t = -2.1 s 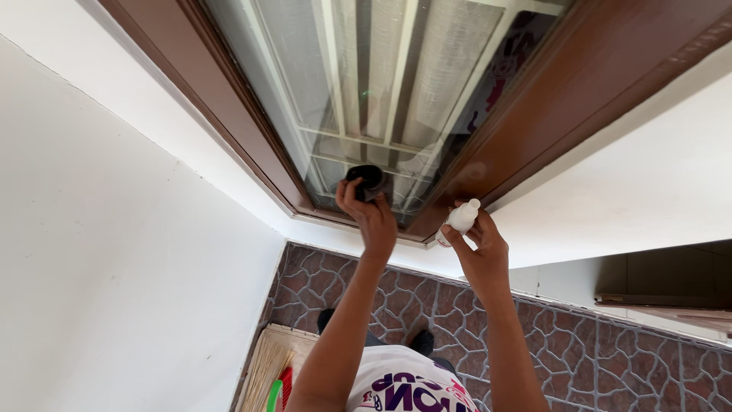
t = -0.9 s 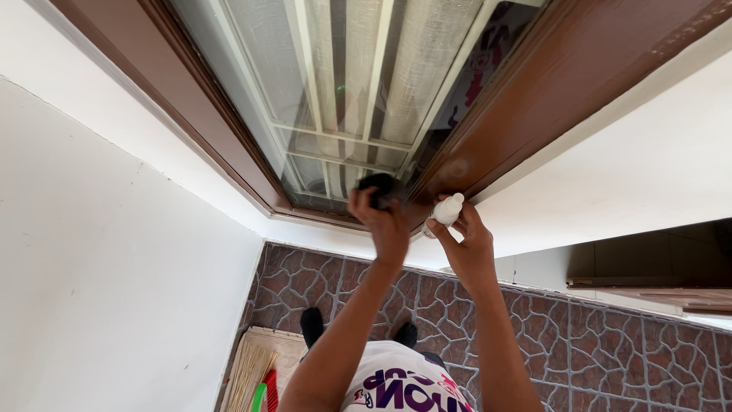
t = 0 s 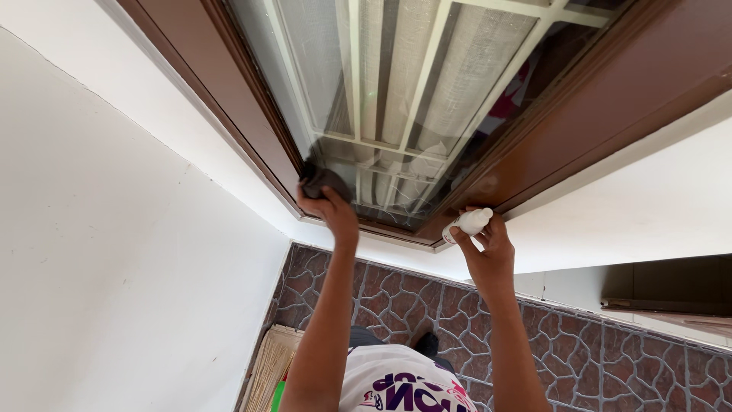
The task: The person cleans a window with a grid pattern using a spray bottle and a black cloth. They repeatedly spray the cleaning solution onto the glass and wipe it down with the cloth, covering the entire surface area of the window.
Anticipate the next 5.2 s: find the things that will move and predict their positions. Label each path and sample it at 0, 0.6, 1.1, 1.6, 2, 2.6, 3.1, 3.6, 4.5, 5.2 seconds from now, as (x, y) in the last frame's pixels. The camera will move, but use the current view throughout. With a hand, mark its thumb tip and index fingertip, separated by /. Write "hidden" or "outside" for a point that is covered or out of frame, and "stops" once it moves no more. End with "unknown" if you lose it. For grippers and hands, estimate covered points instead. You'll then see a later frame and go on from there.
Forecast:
black cloth: (325, 183) (371, 193) (415, 203) (350, 191) (330, 194) (319, 173) (332, 174) (397, 203) (308, 158) (325, 177)
small white spray bottle: (468, 224) (465, 226) (460, 224) (456, 226) (438, 229) (443, 229) (466, 229) (468, 233) (438, 223) (438, 223)
left hand: (324, 186)/(302, 181) (379, 198)/(357, 189) (420, 217)/(408, 200) (351, 192)/(331, 185) (325, 193)/(308, 191) (316, 171)/(291, 171) (339, 180)/(318, 171) (408, 211)/(387, 200) (313, 163)/(288, 155) (323, 174)/(302, 175)
right hand: (453, 230)/(470, 211) (449, 229)/(467, 213) (441, 230)/(461, 212) (441, 231)/(458, 213) (424, 233)/(440, 217) (427, 234)/(444, 217) (451, 235)/(466, 213) (453, 244)/(466, 219) (422, 231)/(436, 209) (423, 229)/(439, 211)

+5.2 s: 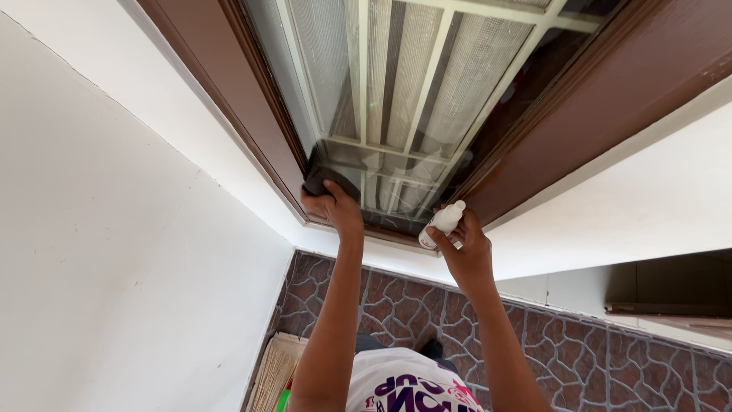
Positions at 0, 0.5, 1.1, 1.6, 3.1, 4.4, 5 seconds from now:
black cloth: (331, 183) (395, 162) (361, 156) (356, 151) (419, 144) (312, 162) (415, 148)
small white spray bottle: (444, 223) (460, 219) (467, 219) (454, 215) (466, 222) (466, 215) (472, 217)
left hand: (328, 180)/(308, 182) (411, 180)/(394, 162) (368, 170)/(358, 152) (368, 166)/(354, 150) (404, 159)/(420, 144) (314, 166)/(291, 157) (413, 168)/(414, 150)
right hand: (429, 229)/(444, 211) (444, 225)/(462, 205) (451, 226)/(469, 205) (441, 222)/(453, 202) (451, 228)/(467, 207) (450, 222)/(467, 202) (458, 225)/(477, 205)

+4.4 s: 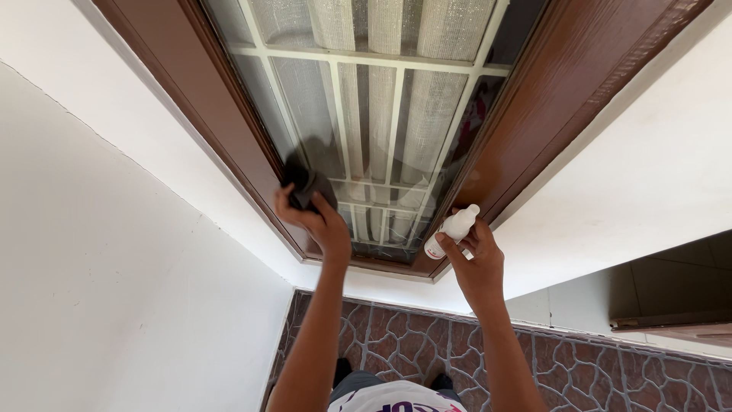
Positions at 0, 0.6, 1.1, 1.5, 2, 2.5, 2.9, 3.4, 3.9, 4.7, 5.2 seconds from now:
black cloth: (309, 189) (402, 170) (379, 215) (335, 203) (347, 239) (380, 251) (386, 254) (367, 257) (365, 245) (334, 225) (387, 220)
small white spray bottle: (454, 230) (461, 232) (449, 257) (424, 257) (402, 246) (416, 259) (413, 256) (389, 257) (430, 263) (437, 249) (441, 238)
left hand: (310, 192)/(289, 185) (402, 189)/(400, 172) (382, 225)/(375, 213) (340, 208)/(320, 199) (341, 235)/(334, 236) (373, 246)/(367, 249) (381, 249)/(378, 253) (362, 252)/(361, 255) (352, 240)/(351, 246) (339, 228)/(321, 221) (387, 235)/(381, 219)
right hand: (439, 237)/(455, 218) (447, 240)/(464, 221) (437, 258)/(452, 239) (410, 261)/(414, 249) (389, 236)/(392, 254) (410, 248)/(406, 261) (400, 245)/(404, 256) (378, 252)/(385, 257) (415, 272)/(429, 258) (421, 254)/(432, 239) (425, 244)/(442, 229)

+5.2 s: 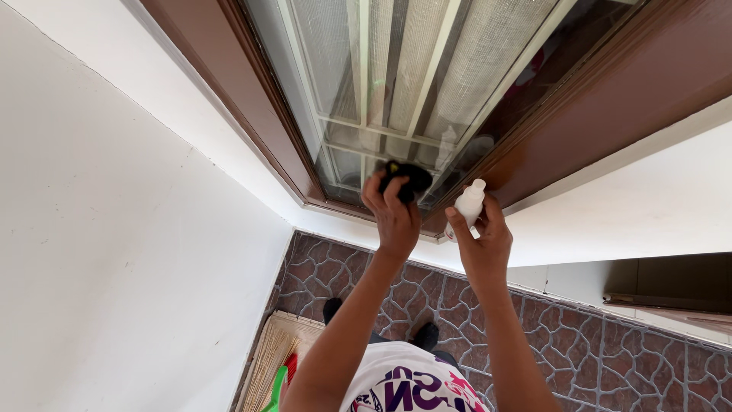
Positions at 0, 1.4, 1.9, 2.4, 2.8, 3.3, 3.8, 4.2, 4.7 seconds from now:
black cloth: (405, 181) (377, 142) (332, 163) (323, 166) (325, 129) (333, 175) (372, 148) (318, 159) (380, 170)
left hand: (403, 197)/(399, 178) (384, 159)/(376, 144) (341, 170)/(320, 157) (329, 168)/(308, 159) (342, 138)/(311, 126) (329, 173)/(310, 169) (382, 164)/(364, 147) (330, 166)/(307, 156) (381, 187)/(380, 169)

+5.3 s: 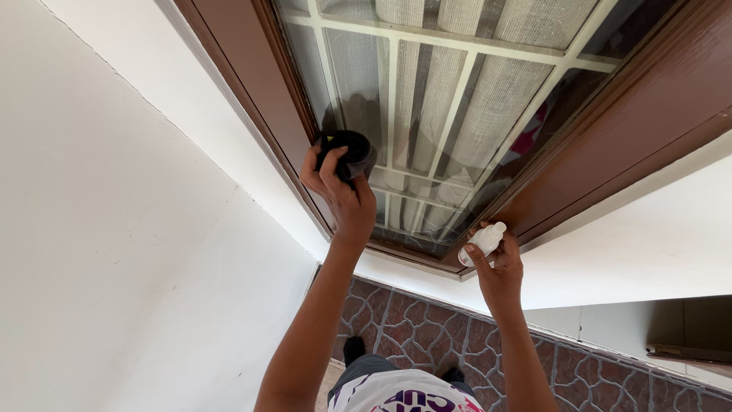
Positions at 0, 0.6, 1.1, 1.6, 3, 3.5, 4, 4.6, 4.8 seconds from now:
black cloth: (347, 154) (352, 197) (387, 198) (394, 177) (362, 197) (434, 204) (354, 140) (378, 165) (349, 138)
left hand: (351, 172)/(342, 155) (351, 194)/(327, 190) (391, 209)/(382, 193) (406, 188)/(393, 173) (362, 195)/(341, 190) (429, 218)/(433, 202) (363, 151)/(348, 137) (379, 183)/(377, 163) (361, 152)/(348, 134)

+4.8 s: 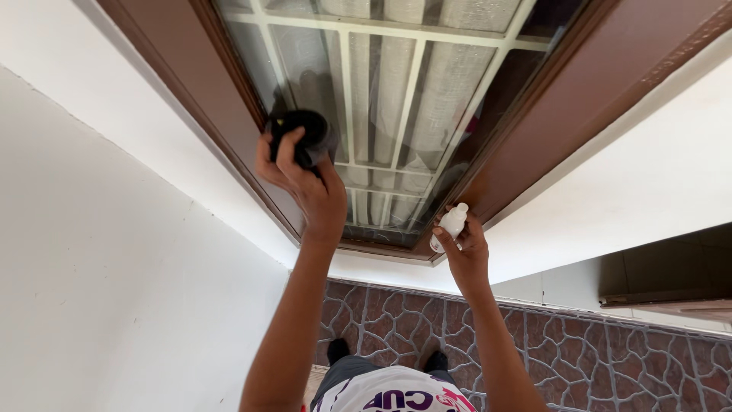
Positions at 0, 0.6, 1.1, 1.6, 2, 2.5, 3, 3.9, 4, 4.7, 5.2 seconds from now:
black cloth: (302, 136) (374, 165) (418, 197) (324, 190) (397, 186) (304, 167) (407, 203) (316, 159) (323, 178) (290, 119) (344, 203)
small white spray bottle: (450, 227) (453, 224) (473, 215) (476, 213) (469, 213) (465, 216) stops
left hand: (316, 150)/(300, 132) (386, 174)/(369, 160) (419, 211)/(414, 191) (321, 191)/(299, 189) (405, 196)/(387, 182) (306, 168)/(282, 158) (399, 216)/(411, 204) (317, 171)/(318, 159) (324, 190)/(324, 178) (298, 148)/(289, 122) (342, 216)/(343, 201)
right hand: (437, 232)/(451, 211) (438, 231)/(450, 209) (456, 226)/(470, 199) (461, 221)/(469, 196) (454, 221)/(466, 195) (449, 219)/(466, 201) (446, 216)/(464, 202) stops

